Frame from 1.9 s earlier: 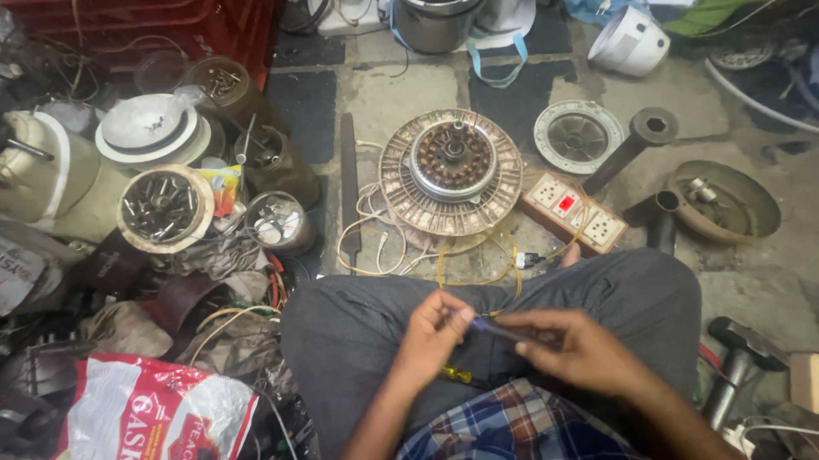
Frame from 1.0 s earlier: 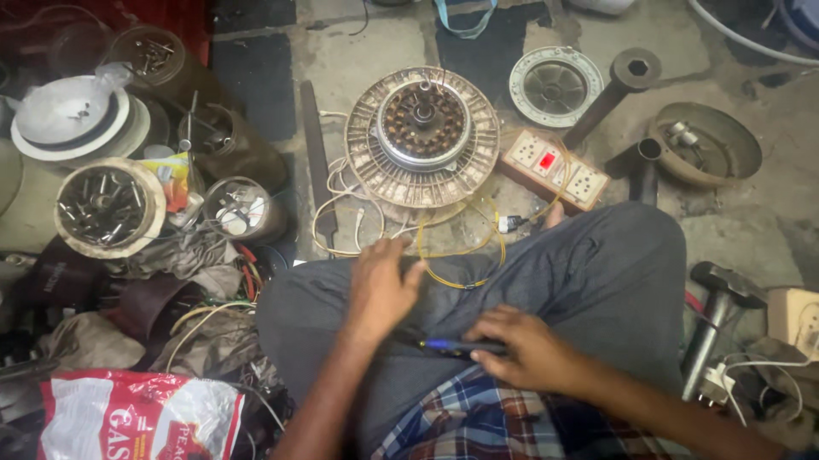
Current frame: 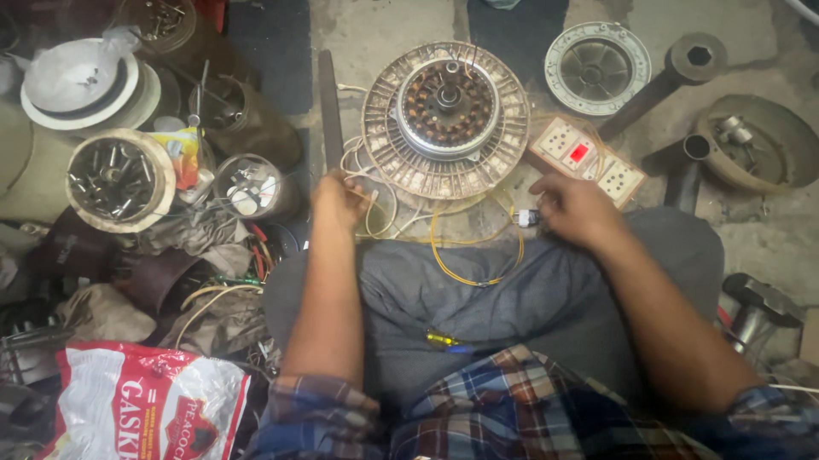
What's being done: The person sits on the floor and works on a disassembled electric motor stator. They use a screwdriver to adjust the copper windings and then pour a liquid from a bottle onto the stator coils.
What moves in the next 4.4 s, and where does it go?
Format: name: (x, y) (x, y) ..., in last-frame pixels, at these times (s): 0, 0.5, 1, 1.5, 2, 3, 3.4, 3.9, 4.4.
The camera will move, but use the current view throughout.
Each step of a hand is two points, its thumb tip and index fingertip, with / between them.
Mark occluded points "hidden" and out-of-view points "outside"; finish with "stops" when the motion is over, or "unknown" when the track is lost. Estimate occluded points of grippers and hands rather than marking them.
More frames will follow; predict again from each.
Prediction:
yellow test lead wire: (473, 256) (477, 270) (477, 275) (470, 308) (485, 257) (454, 195) (452, 194) (442, 140) (474, 149)
black electric plug: (527, 218) (533, 225) (530, 226) (527, 223) (540, 217) (587, 116) (580, 123) (569, 125) (569, 125)
left hand: (342, 173)/(347, 172) (336, 201)/(329, 203) (349, 183)/(349, 186) (350, 176)/(351, 178) (336, 131)/(338, 124) (342, 95)/(347, 77) (342, 94)/(335, 84) (413, 109)/(405, 105) (357, 83)/(353, 82)
right hand: (543, 204)/(536, 191) (533, 223)/(528, 208) (533, 225)/(527, 210) (530, 223)/(526, 208) (635, 163)/(643, 160) (597, 119)/(603, 118) (597, 121)/(601, 120) (480, 157)/(474, 139) (581, 71)/(576, 61)

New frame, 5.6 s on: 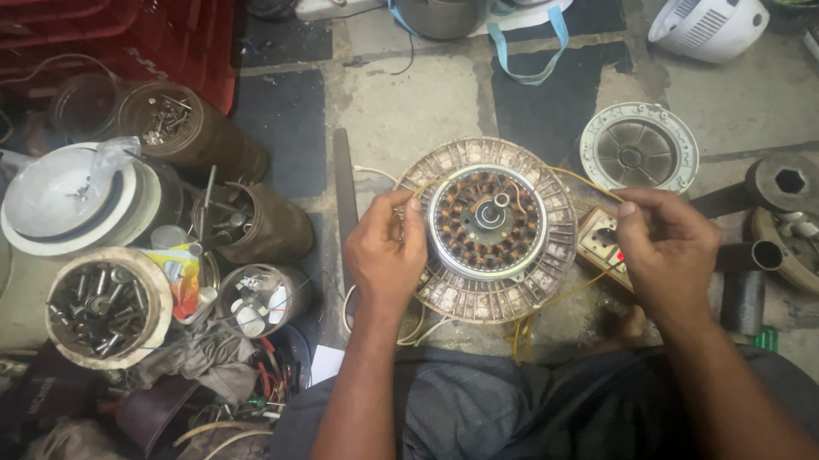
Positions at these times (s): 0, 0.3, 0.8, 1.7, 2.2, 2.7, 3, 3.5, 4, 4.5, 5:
left hand: (414, 202)/(408, 197) (412, 201)/(407, 195) (410, 206)/(403, 199) (408, 205)/(403, 201) (408, 204)/(403, 199) (408, 204)/(402, 198) (407, 205)/(401, 199) (407, 205)/(401, 199) (407, 205)/(401, 199) (403, 205)/(397, 199) (389, 215)/(382, 215)
right hand: (626, 208)/(621, 195) (630, 206)/(624, 195) (630, 209)/(625, 197) (626, 221)/(614, 212) (628, 215)/(618, 211) (595, 217)/(588, 206) (618, 204)/(613, 192) (608, 204)/(606, 192) (624, 205)/(618, 194) (581, 226)/(571, 220) (583, 225)/(572, 219)

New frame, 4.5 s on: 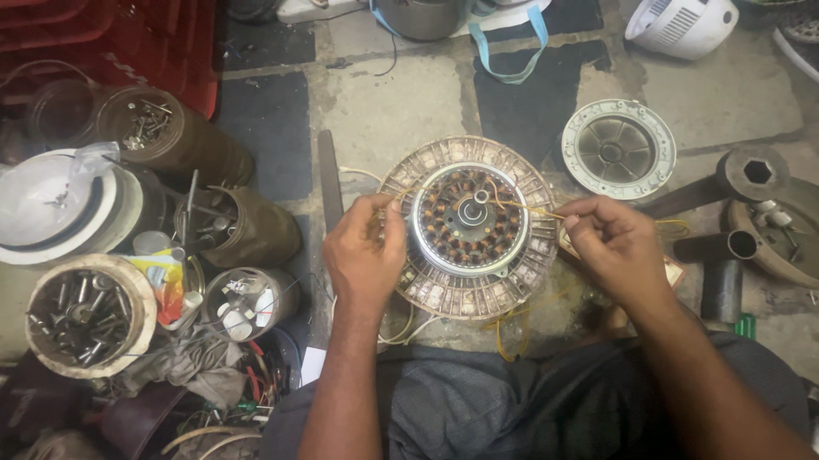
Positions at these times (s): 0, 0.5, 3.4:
yellow test lead wire: (512, 328) (507, 330) (502, 417)
left hand: (390, 205)/(384, 199) (377, 215)/(370, 215) outside
right hand: (570, 222)/(561, 215) (572, 220)/(562, 214) (553, 347)/(573, 335)

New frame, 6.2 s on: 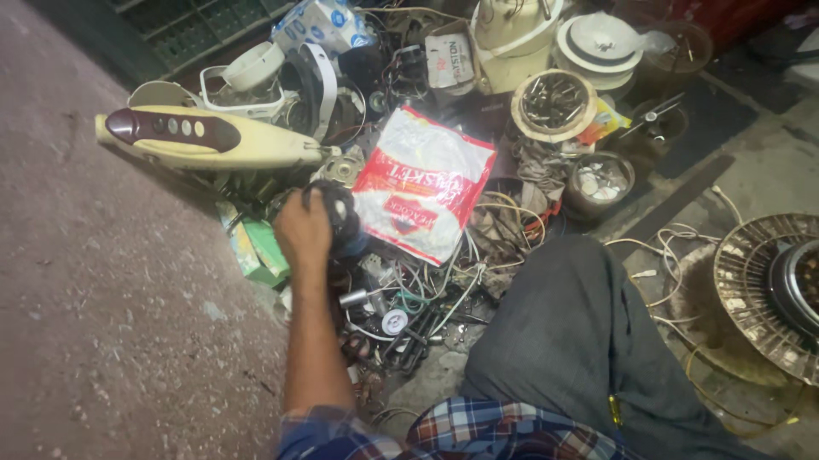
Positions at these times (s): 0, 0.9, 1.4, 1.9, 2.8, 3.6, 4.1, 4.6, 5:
black plastic bag: (333, 211) (796, 384) (744, 360) (766, 442) (760, 448) outside (813, 451) (795, 412) (772, 380)
dark bottle with blue label: (348, 240) outside (739, 377) (759, 414) (800, 409) (815, 422) outside (795, 416) hidden
white bottle cap: hidden outside (814, 401) outside outside outside outside hidden hidden
left hand: (314, 194)/(310, 195) (681, 308)/(681, 307) (773, 413)/(796, 376) (762, 429)/(811, 398) (784, 391)/outside (795, 442)/outside (797, 419)/outside (786, 437)/(798, 408) (818, 432)/outside

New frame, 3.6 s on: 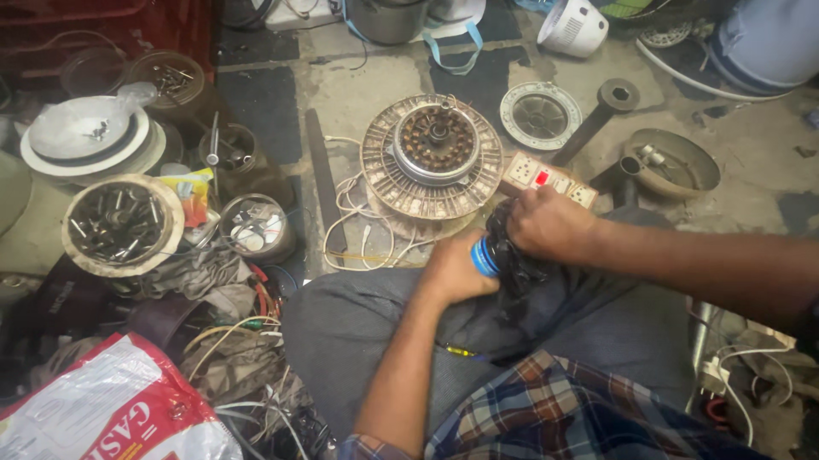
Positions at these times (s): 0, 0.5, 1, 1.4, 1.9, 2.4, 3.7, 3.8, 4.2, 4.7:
black plastic bag: (514, 256) (512, 238) (492, 224) (475, 221) (455, 251) (461, 264) (499, 308) stops
dark bottle with blue label: (488, 257) (492, 253) (482, 258) hidden hidden hidden (490, 200) (514, 166) (516, 105) (507, 99)
white bottle cap: (521, 250) (525, 250) hidden hidden hidden (534, 238) hidden hidden hidden hidden
left hand: (495, 278)/(487, 239) (482, 263)/(486, 227) (491, 277)/(478, 252) (495, 254)/(470, 221) (503, 291)/(496, 251) (480, 271)/(474, 240) (488, 225)/(447, 136) (454, 189)/(419, 114) (441, 159)/(404, 105) (440, 155)/(406, 103)
right hand: (524, 231)/(527, 222) (538, 262)/(547, 257) (532, 248)/(538, 240) (507, 248)/(511, 240) (517, 232)/(521, 219) (500, 250)/(494, 229) (485, 224)/(481, 175) (498, 193)/(505, 147) (516, 132)/(512, 78) (516, 113)/(497, 73)

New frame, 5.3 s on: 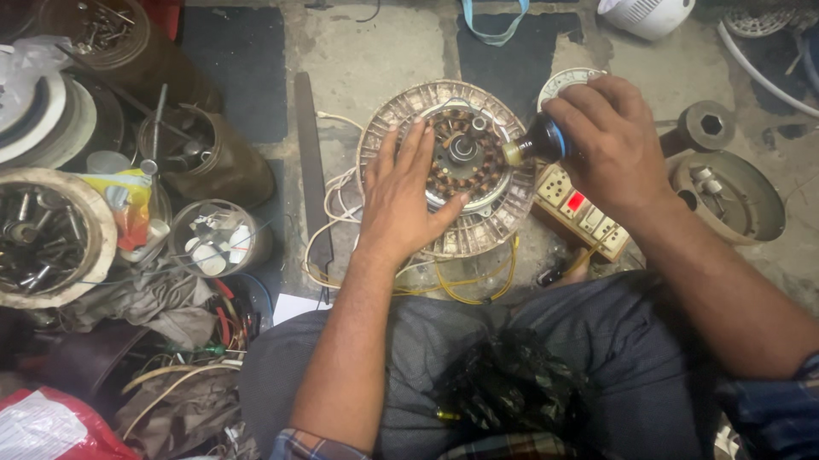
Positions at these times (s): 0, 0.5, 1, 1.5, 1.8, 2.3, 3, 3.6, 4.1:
dark bottle with blue label: (553, 139) (551, 131) (555, 126) (541, 87) (539, 97) (531, 105) (542, 100) stops
left hand: (462, 200)/(426, 125) (458, 204)/(422, 129) (489, 141)/(472, 102) (473, 163)/(486, 136) (477, 208)/(412, 147) (444, 209)/(426, 125) stops
right hand: (563, 143)/(549, 104) (557, 145)/(545, 98) (553, 149)/(550, 94) (536, 113)/(539, 49) (541, 124)/(537, 56) (541, 116)/(525, 67) (546, 105)/(536, 72) (542, 110)/(540, 66) (541, 110)/(542, 71)

